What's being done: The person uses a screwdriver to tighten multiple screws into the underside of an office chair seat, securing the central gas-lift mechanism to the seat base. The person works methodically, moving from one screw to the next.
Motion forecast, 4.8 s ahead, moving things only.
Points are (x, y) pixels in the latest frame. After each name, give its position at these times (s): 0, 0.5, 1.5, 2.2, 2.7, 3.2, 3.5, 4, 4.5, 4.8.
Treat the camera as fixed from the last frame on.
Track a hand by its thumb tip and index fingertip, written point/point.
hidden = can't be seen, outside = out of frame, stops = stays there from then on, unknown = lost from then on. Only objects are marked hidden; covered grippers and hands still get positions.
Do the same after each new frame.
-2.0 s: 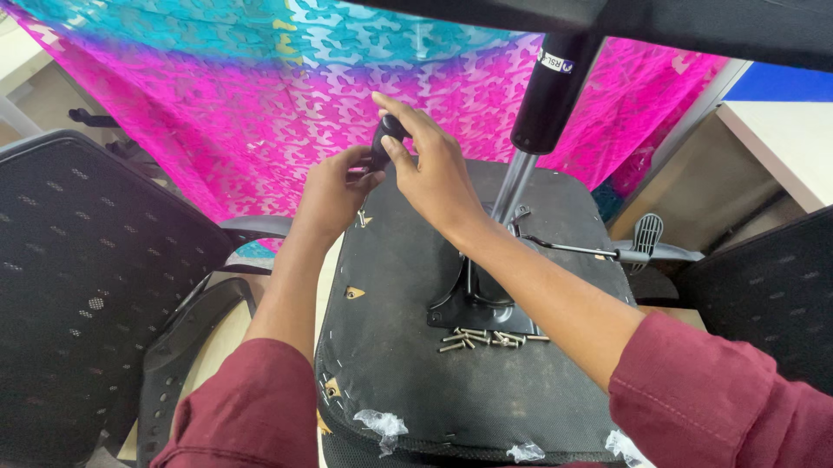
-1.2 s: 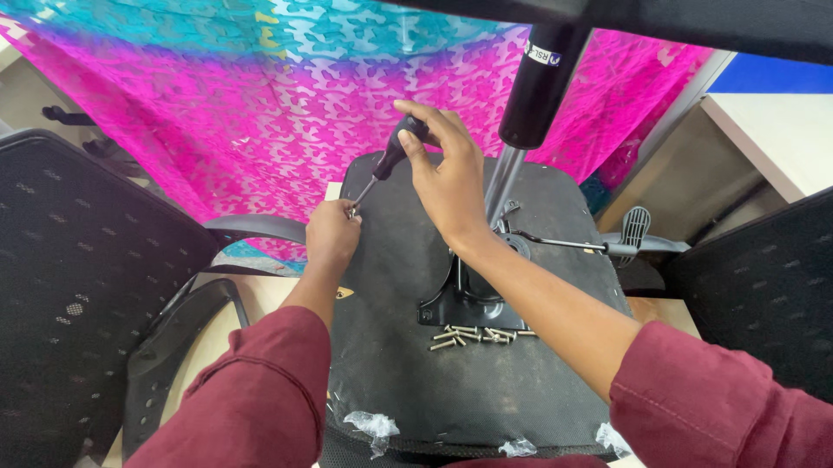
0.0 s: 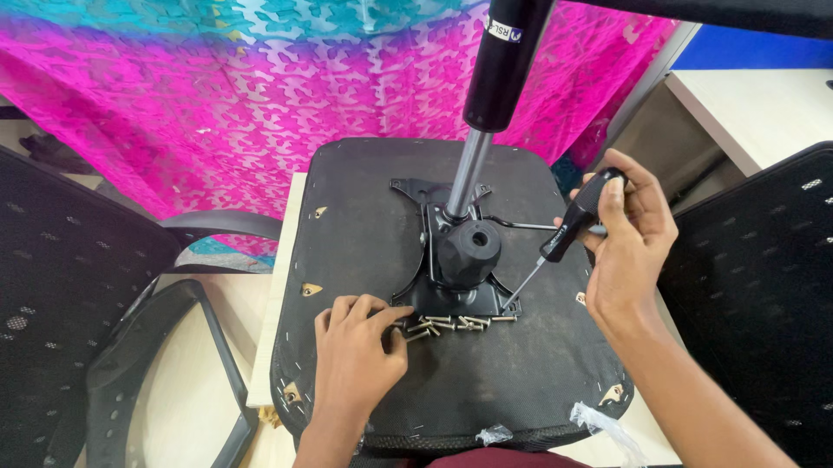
black-handled screwdriver: (565, 234) (567, 247) (588, 247) (594, 246) (598, 244) (594, 244) (585, 242) (584, 247) stops
silver screw: hidden hidden (437, 337) (534, 295) (532, 299) (527, 298) stops
left hand: (393, 333)/(405, 312) (429, 342)/(424, 324) (443, 343)/(428, 333) (537, 296)/(532, 289) (533, 302)/(524, 297) stops
right hand: (609, 180)/(604, 157) (588, 208)/(589, 185) (612, 212)/(618, 191) (620, 211)/(627, 188) (629, 204)/(642, 180) (622, 199)/(635, 176) (621, 203)/(621, 174) (627, 214)/(618, 188) (594, 201)/(605, 183) (609, 202)/(616, 179)

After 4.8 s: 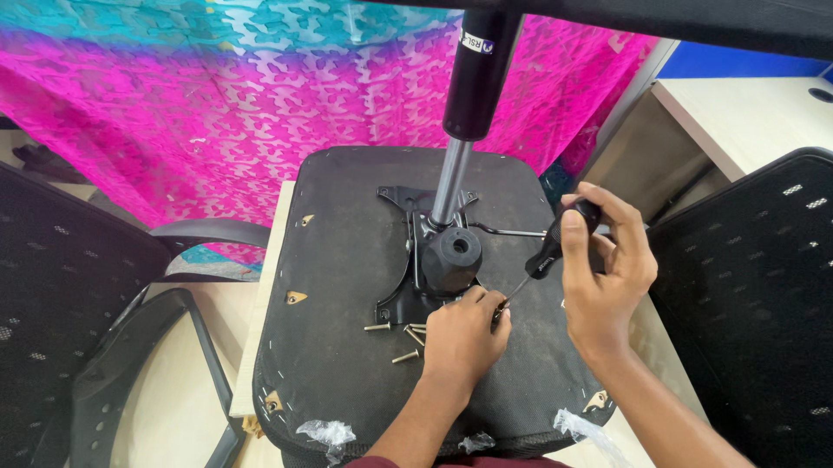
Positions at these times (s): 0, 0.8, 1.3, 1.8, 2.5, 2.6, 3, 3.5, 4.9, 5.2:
right hand: (574, 212)/(582, 189) (574, 216)/(577, 200) (591, 217)/(587, 192) (575, 211)/(570, 196) (594, 211)/(570, 188) (594, 220)/(580, 194) (567, 208)/(573, 190) (591, 215)/(570, 191) stops

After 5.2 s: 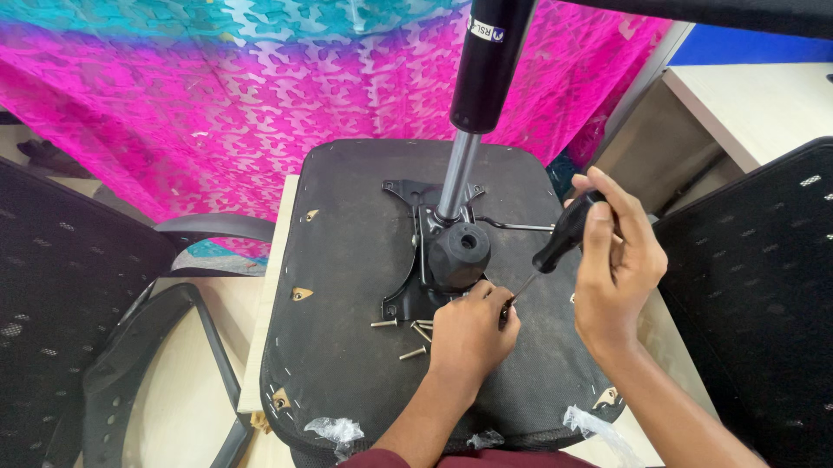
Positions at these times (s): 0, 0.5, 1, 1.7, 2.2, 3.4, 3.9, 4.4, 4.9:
left hand: (509, 307)/(506, 299) (509, 309)/(507, 299) (556, 287)/(525, 244) (569, 266)/(556, 236) (568, 280)/(544, 251) (558, 270)/(550, 249) (567, 288)/(538, 249) (562, 278)/(551, 258) (568, 283)/(534, 237)
right hand: (598, 207)/(592, 177) (587, 203)/(583, 184) (596, 214)/(583, 192) (598, 225)/(583, 200) (568, 218)/(577, 201) (594, 221)/(581, 192) (575, 218)/(581, 194) (573, 220)/(573, 198) (589, 228)/(581, 202)

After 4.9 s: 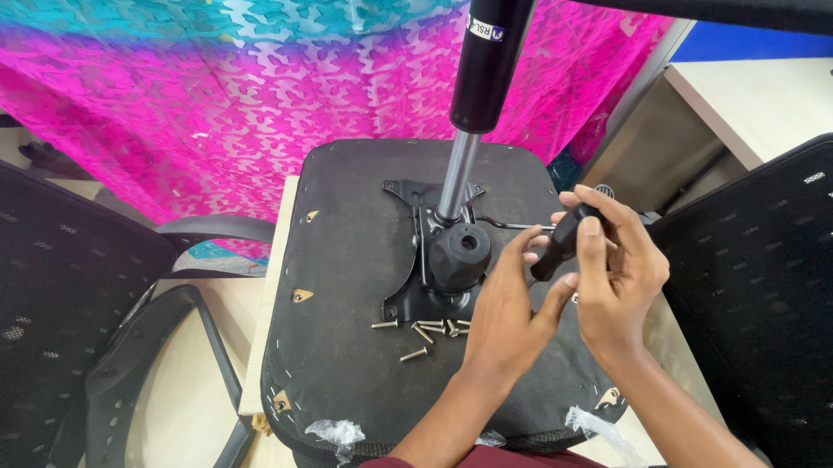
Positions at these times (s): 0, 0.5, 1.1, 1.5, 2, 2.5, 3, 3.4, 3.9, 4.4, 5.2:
left hand: (569, 282)/(535, 236) (561, 277)/(538, 253) (568, 284)/(536, 247) (566, 280)/(537, 245) (557, 280)/(536, 257) (548, 270)/(537, 250) (550, 267)/(531, 240) (558, 275)/(533, 243) (561, 286)/(538, 249) (556, 273)/(535, 253) (563, 282)/(538, 249)
right hand: (590, 227)/(581, 201) (567, 221)/(574, 202) (575, 218)/(580, 197) (574, 217)/(577, 195) (565, 215)/(573, 194) (583, 221)/(574, 195) (563, 206)/(568, 183) (565, 207)/(569, 185) (560, 209)/(572, 190) (560, 210)/(569, 194) (575, 215)/(580, 195)

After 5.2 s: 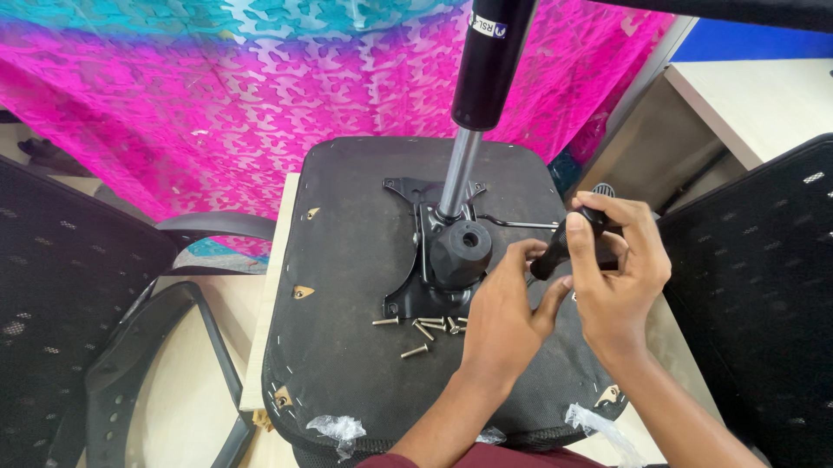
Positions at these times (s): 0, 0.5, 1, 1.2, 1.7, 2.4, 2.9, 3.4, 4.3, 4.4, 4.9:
black-handled screwdriver: (552, 256) (553, 257) (559, 256) (560, 260) (567, 253) (485, 237) (444, 233) (420, 238) (404, 244) (394, 243) (381, 250)
silver screw: (385, 321) (385, 321) (385, 321) (385, 321) (382, 321) (381, 308) (381, 299) (386, 299) (395, 299) (392, 298) (384, 301)
left hand: (565, 282)/(540, 249) (563, 284)/(539, 250) (549, 280)/(546, 244) (530, 276)/(534, 248) (381, 323)/(371, 308) (381, 291)/(380, 276) (383, 303)/(378, 293) (394, 305)/(381, 295) stops
right hand: (578, 215)/(583, 196) (580, 216)/(585, 198) (580, 221)/(604, 210) (569, 216)/(602, 213) (570, 206)/(602, 196) (491, 199)/(528, 172) (442, 198)/(468, 169) (409, 208)/(432, 174) (399, 209)/(404, 191) (398, 194)/(378, 170) (366, 218)/(359, 181)

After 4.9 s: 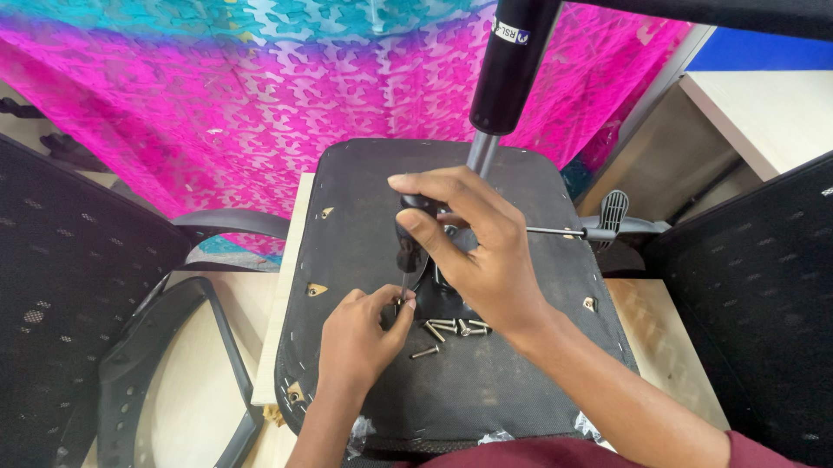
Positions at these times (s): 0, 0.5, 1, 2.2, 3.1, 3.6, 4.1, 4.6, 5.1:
left hand: (411, 303)/(405, 297) (414, 307)/(406, 297) (413, 306)/(406, 298) (412, 305)/(404, 296) (433, 277)/(382, 240) (439, 253)/(405, 230) (436, 254)/(405, 224) (427, 256)/(404, 241) (432, 265)/(397, 234)
right hand: (398, 214)/(393, 178) (416, 207)/(394, 173) (401, 216)/(397, 185) (416, 204)/(408, 170) (429, 205)/(412, 167) (411, 215)/(412, 178) (433, 202)/(416, 160) (403, 225)/(401, 171) (410, 216)/(397, 173)

